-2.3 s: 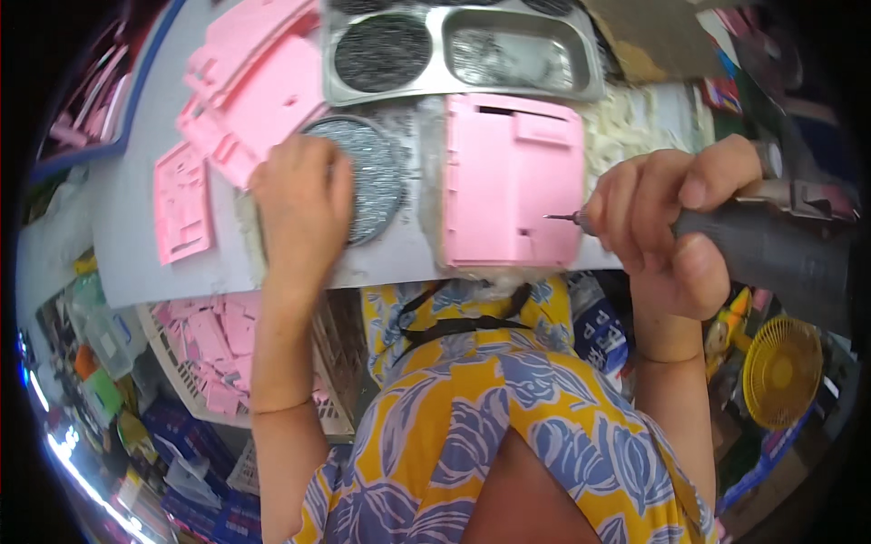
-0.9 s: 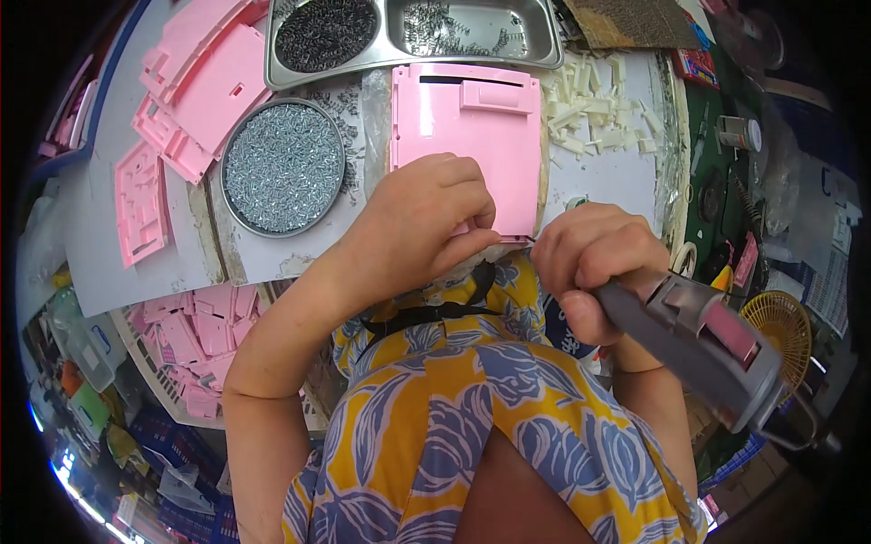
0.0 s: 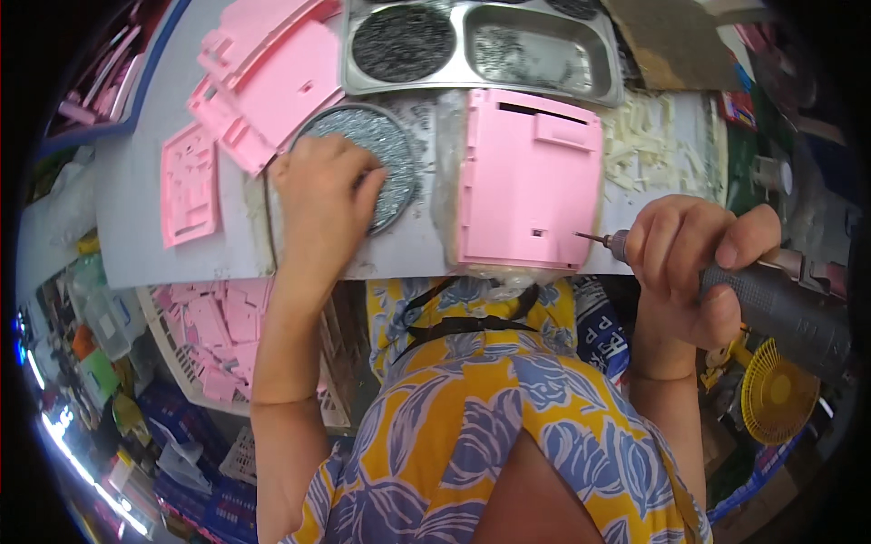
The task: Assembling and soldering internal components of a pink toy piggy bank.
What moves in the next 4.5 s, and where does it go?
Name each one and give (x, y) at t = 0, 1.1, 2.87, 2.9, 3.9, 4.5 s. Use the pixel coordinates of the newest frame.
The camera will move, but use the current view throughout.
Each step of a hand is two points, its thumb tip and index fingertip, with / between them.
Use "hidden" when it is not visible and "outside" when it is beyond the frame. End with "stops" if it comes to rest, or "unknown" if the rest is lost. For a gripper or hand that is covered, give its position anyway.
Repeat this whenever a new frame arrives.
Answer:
grey electric screwdriver: (755, 296) (790, 261) (704, 60) (689, 43) outside (637, 10)
left hand: (376, 172)/(364, 164) (559, 227)/(553, 216) (416, 151)/(406, 132) (382, 145)/(371, 128) (442, 213)/(440, 208) (453, 195)/(455, 178)
right hand: (723, 331)/(734, 257) (770, 275)/(767, 213) (621, 59)/(618, 21) (600, 41)/(598, 4) (515, 12)/outside (598, 30)/outside

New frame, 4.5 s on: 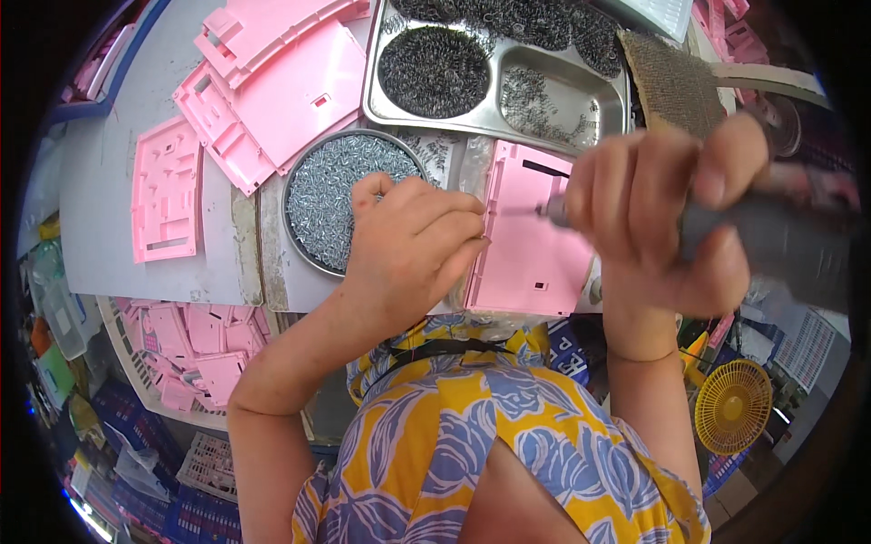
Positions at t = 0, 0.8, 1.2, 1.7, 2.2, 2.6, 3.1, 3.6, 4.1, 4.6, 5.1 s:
grey electric screwdriver: (749, 234) (678, 250) (733, 283) (703, 352) (638, 391) (747, 414) (781, 428) (764, 180) (762, 98) outside outside
pink piggy bank door assembly: (533, 231) (533, 231) (533, 231) (533, 231) (533, 231) (546, 245) (378, 286) hidden hidden hidden hidden
left hand: (467, 244)/(477, 232) (389, 199)/(379, 193) (471, 274)/(463, 265) (480, 292)/(479, 283) (469, 323)/(459, 320) (558, 217)/(558, 170) (288, 278)/(272, 258) (153, 318)/(153, 314) (232, 298)/(210, 272) (226, 140)/(205, 92) unknown
right hand: (720, 239)/(706, 168) (489, 227)/(546, 207) (676, 323)/(675, 242) (613, 411)/(642, 340) (490, 399)/(528, 368) (734, 456)/(761, 396) (780, 437)/(798, 398) (727, 302)/(770, 244) (752, 188)/(788, 146) (750, 82)/(747, 43) unknown

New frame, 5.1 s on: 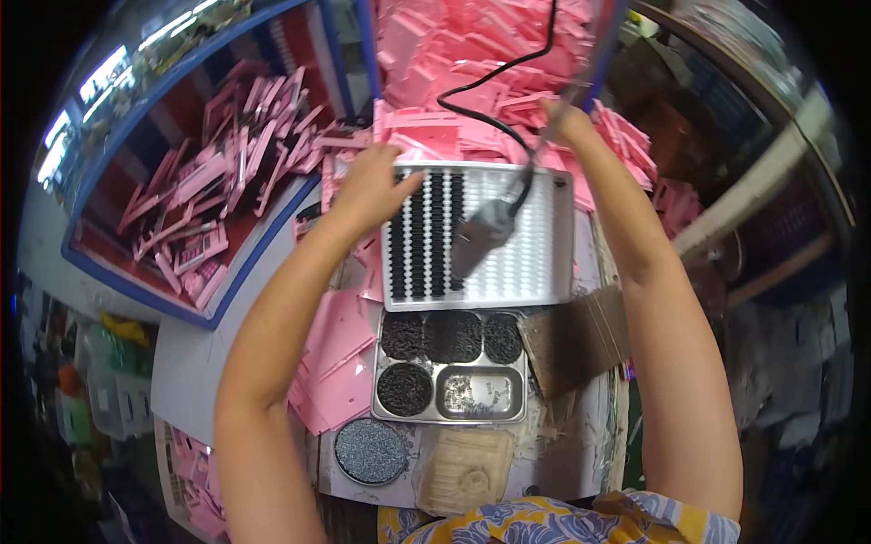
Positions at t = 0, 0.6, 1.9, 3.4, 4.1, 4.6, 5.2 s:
heap of pink plastic panels: (483, 75) (460, 39) (519, 85) (497, 71) (388, 6) (434, 30) (457, 35)
left hand: (420, 178)/(397, 150) (300, 269)/(284, 240) (228, 353)/(229, 341) (260, 296)/(255, 279) (454, 135)/(418, 103) (526, 147)/(520, 121) (429, 153)/(384, 112)
right hand: (541, 129)/(540, 107) (542, 78)/(537, 35) (638, 124)/(650, 121) (653, 153)/(663, 143) (436, 70)/(425, 33) (581, 63)/(583, 47) (561, 41)/(570, 0)

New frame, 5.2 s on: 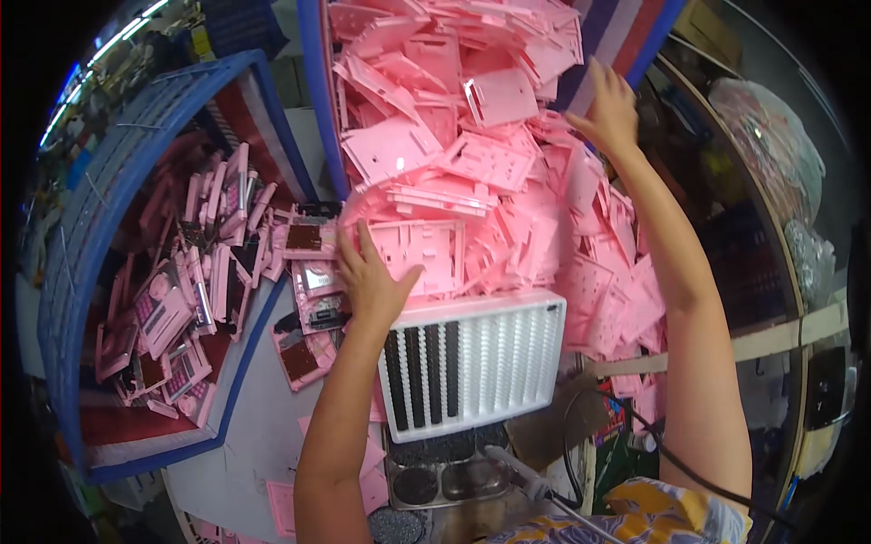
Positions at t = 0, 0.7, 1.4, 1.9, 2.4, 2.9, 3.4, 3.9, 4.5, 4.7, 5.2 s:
pink ribbed plastic panel: hidden hidden (583, 384) (583, 384) (583, 384) (583, 384) (583, 384) (583, 384) (570, 389) (583, 389) (592, 295)
heap of pink plastic panels: (470, 156) (457, 145) (499, 174) (491, 191) (515, 212) (494, 183) (529, 202) (492, 213) (505, 252) (507, 256) (512, 256)
left hand: (421, 270)/(365, 222) (430, 278)/(373, 221) (452, 250)/(400, 193) (482, 223)/(450, 165) (631, 272)/(655, 223) (508, 292)/(471, 282) (505, 298)/(471, 297) (510, 297)/(482, 286) (567, 415)/(554, 424) (577, 409)/(568, 416) (580, 311)/(567, 320)
right hand: (578, 112)/(603, 64) (505, 47)/(503, 33) (668, 238)/(661, 212) (510, 210)/(468, 156) (672, 219)/(656, 194) (510, 263)/(497, 246) (620, 258)/(617, 241) (595, 331)/(556, 288) (663, 291)/(654, 277) (639, 303)/(631, 283) (617, 242)/(611, 213)

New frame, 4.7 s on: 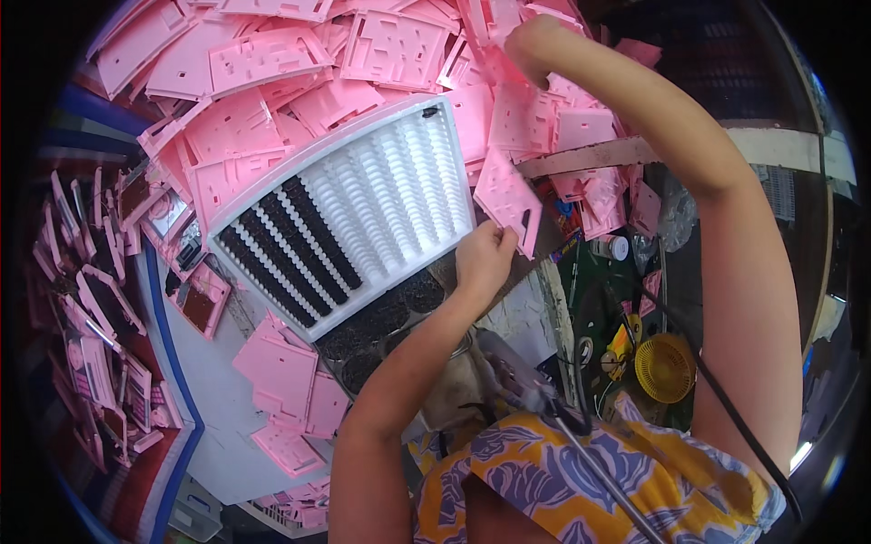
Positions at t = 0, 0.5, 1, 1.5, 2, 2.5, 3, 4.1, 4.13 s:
pink ribbed plastic panel: (508, 201) (473, 79) outside hidden hidden hidden hidden hidden hidden
heap of pink plastic panels: (361, 75) (361, 72) (341, 37) (318, 13) (348, 32) (307, 7) outside (319, 9) (314, 11)
left hand: (508, 228)/(502, 239) (463, 104)/(452, 121) (314, 89)/(284, 86) (260, 38)/(203, 46) (463, 32)/(468, 4) (176, 170)/(145, 151) (153, 279)/(118, 269) (132, 87)/(115, 92) (137, 80)/(120, 86)
right hand: (556, 82)/(539, 60) (496, 9)/outside (534, 11)/outside (255, 8)/outside (541, 27)/outside outside unknown

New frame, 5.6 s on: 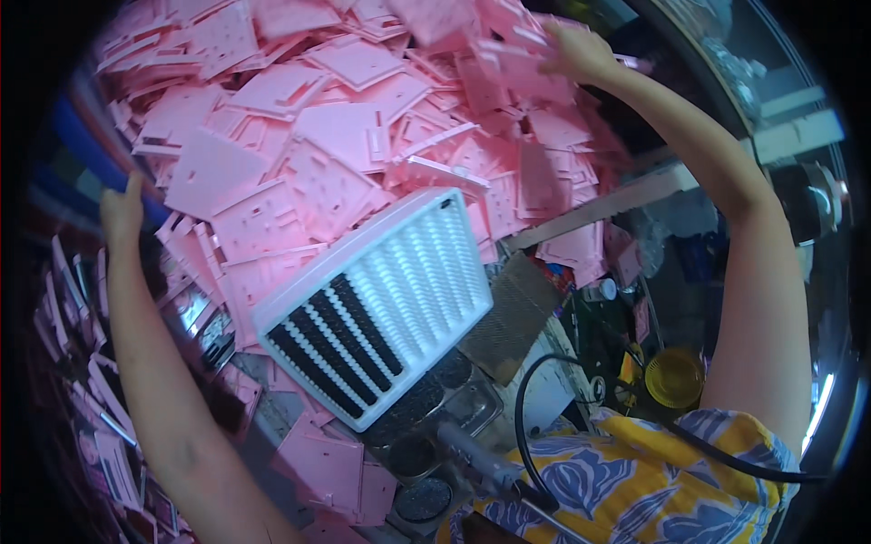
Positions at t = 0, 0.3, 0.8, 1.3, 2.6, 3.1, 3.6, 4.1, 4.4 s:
heap of pink plastic panels: (347, 122) (347, 124) (273, 118) (284, 115) (403, 89) stops
left hand: (135, 168)/(124, 182) (133, 171)/(123, 179) (136, 182)/(122, 181) (146, 172)/(129, 171) (160, 246)/(113, 216) (171, 415)/(91, 385) (481, 513)/(477, 507) (411, 473)/(411, 473) (414, 427)/(415, 429)
right hand: (541, 69)/(542, 31) (623, 150)/(630, 139) (219, 60)/(204, 16) (161, 72)/(142, 34) (561, 131)/(566, 76) (580, 107)/(574, 71) (551, 450)/(542, 447) (491, 422)/(493, 426) (484, 422)/(485, 424)

